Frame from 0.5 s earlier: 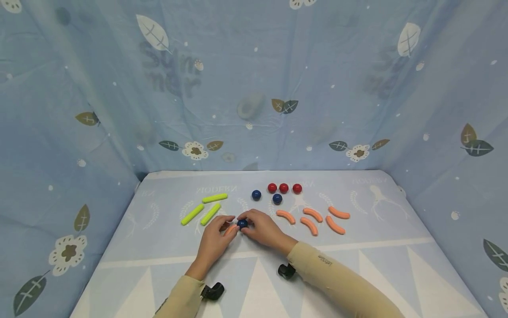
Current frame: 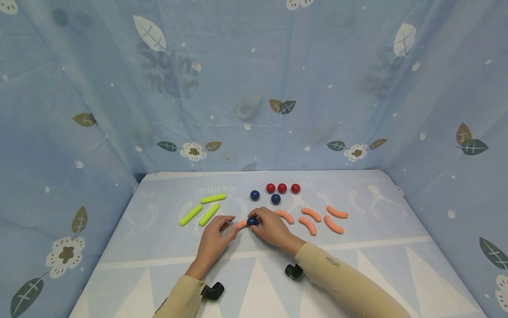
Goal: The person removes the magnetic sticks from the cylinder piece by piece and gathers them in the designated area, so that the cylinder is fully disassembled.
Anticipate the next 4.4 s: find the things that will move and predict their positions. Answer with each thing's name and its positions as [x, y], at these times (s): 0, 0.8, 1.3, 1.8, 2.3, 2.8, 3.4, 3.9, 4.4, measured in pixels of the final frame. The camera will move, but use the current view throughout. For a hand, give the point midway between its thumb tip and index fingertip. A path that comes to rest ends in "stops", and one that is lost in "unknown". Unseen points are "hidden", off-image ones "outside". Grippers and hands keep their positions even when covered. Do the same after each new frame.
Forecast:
blue magnetic ball: [252, 222] [255, 221] [255, 221] [261, 212] [261, 206] stops
curved orange magnetic stick: [240, 226] [242, 225] [242, 225] [242, 225] [242, 225] [242, 226] [242, 225] [235, 219] [229, 218]
right hand: [246, 223] [250, 223] [250, 223] [256, 213] [256, 206] [256, 206] [257, 206] [261, 213] [259, 227]

